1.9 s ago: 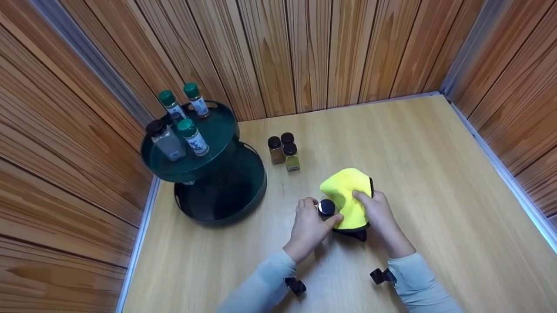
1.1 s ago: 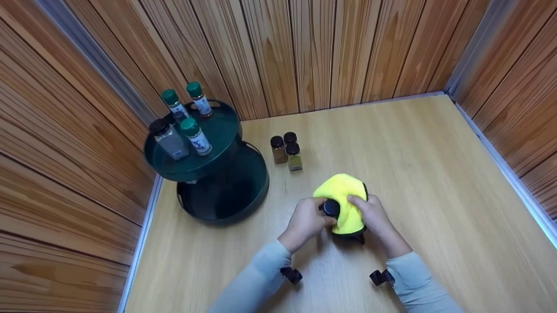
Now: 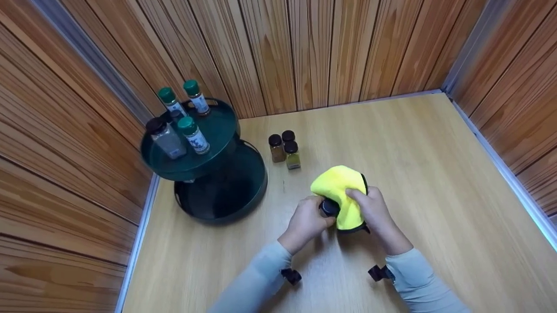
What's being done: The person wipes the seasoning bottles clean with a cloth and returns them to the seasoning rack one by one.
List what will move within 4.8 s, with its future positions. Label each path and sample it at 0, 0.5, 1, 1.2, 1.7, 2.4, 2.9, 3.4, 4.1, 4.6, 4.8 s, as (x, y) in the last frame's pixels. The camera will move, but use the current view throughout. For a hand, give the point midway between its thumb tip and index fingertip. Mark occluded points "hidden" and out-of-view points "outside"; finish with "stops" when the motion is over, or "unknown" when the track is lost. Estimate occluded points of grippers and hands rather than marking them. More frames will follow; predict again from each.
yellow cloth with black edging: (343, 193) (343, 195) (342, 199) (343, 199) (345, 198) (340, 207) (348, 197) (344, 203) (343, 202) stops
black-capped jar of green seasoning: (329, 209) (329, 208) (328, 209) (327, 208) (321, 199) (321, 191) (324, 193) (321, 190) (320, 193) (312, 190) (301, 191)
left hand: (336, 213) (336, 213) (336, 213) (336, 212) (329, 200) (325, 189) (328, 193) (325, 190) (323, 193) (316, 190) (306, 189)
right hand: (350, 196) (350, 196) (349, 199) (349, 198) (352, 195) (350, 196) (362, 189) (357, 193) (352, 193) (356, 192) (357, 192)

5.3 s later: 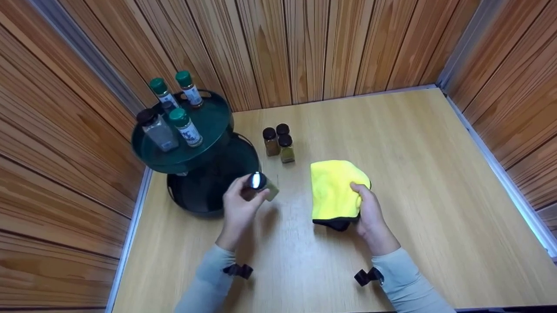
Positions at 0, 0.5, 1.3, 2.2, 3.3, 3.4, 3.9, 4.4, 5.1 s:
yellow cloth with black edging: (337, 193) (337, 193) (342, 194) (343, 194) (350, 190) (350, 191) (352, 192) (353, 191) (356, 189)
black-capped jar of green seasoning: (263, 185) (240, 183) (205, 182) (199, 180) stops
left hand: (266, 183) (242, 180) (209, 180) (201, 172) (204, 172) (203, 173) (200, 166) (229, 157) (255, 141)
right hand: (352, 186) (353, 186) (357, 187) (359, 187) (365, 182) (365, 183) (367, 183) (369, 183) (372, 181)

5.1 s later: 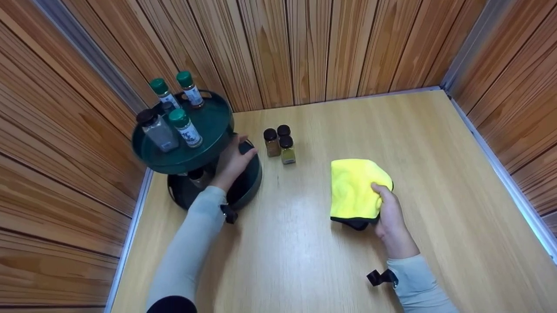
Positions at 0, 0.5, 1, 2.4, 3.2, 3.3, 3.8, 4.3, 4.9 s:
yellow cloth with black edging: (357, 192) (357, 192) (353, 191) (351, 193) (354, 192) (354, 193) (351, 192) (351, 192) (343, 186)
black-capped jar of brown seasoning: (272, 143) (272, 143) (272, 143) (270, 139) (275, 156) (276, 160) (296, 183) (312, 189) (312, 191)
left hand: (256, 142) (269, 138) (273, 136) (272, 135) (279, 151) (280, 155) (300, 179) (316, 186) (317, 190)
right hand: (373, 185) (373, 185) (370, 184) (366, 186) (371, 185) (371, 186) (367, 187) (365, 187) (354, 182)

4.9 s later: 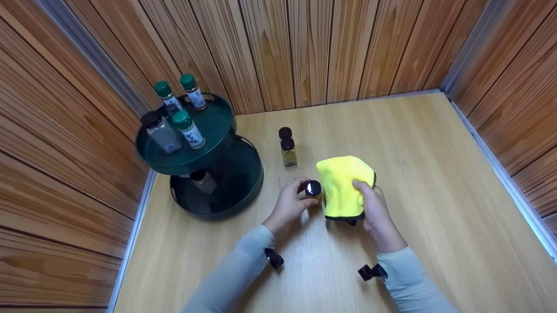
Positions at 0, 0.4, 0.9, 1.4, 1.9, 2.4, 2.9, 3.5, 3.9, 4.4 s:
yellow cloth with black edging: (345, 187) (309, 176) (310, 188) (309, 179) (320, 187) (308, 181) (316, 186) (311, 186) (315, 187) (330, 195)
right hand: (355, 184) (319, 184) (322, 201) (318, 188) (332, 196) (317, 194) (325, 188) (320, 201) (325, 197) (335, 195)

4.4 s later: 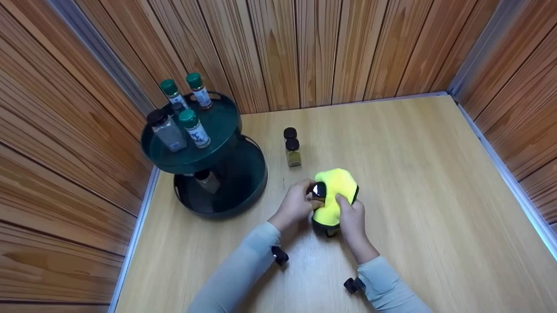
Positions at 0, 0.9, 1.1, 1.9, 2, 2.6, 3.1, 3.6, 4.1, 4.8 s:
yellow cloth with black edging: (335, 197) (338, 193) (337, 190) (338, 195) (339, 194) (346, 191) (344, 192) (341, 186) (337, 194) (336, 192)
right hand: (339, 197) (346, 191) (346, 189) (347, 192) (348, 191) (355, 190) (354, 190) (350, 185) (344, 191) (343, 188)

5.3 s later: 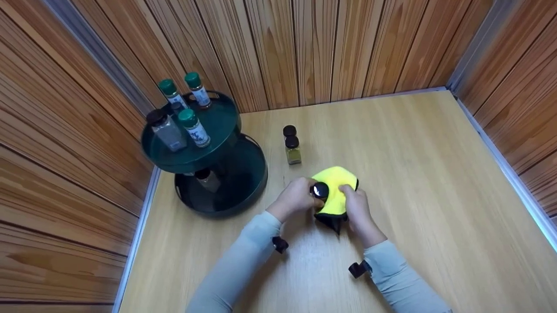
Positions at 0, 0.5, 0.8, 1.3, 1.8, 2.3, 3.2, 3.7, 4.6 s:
yellow cloth with black edging: (336, 192) (338, 186) (336, 193) (336, 193) (337, 190) (334, 192) (334, 193) (344, 191) (352, 185)
right hand: (344, 189) (346, 184) (345, 188) (344, 189) (346, 187) (343, 191) (343, 191) (355, 188) (363, 181)

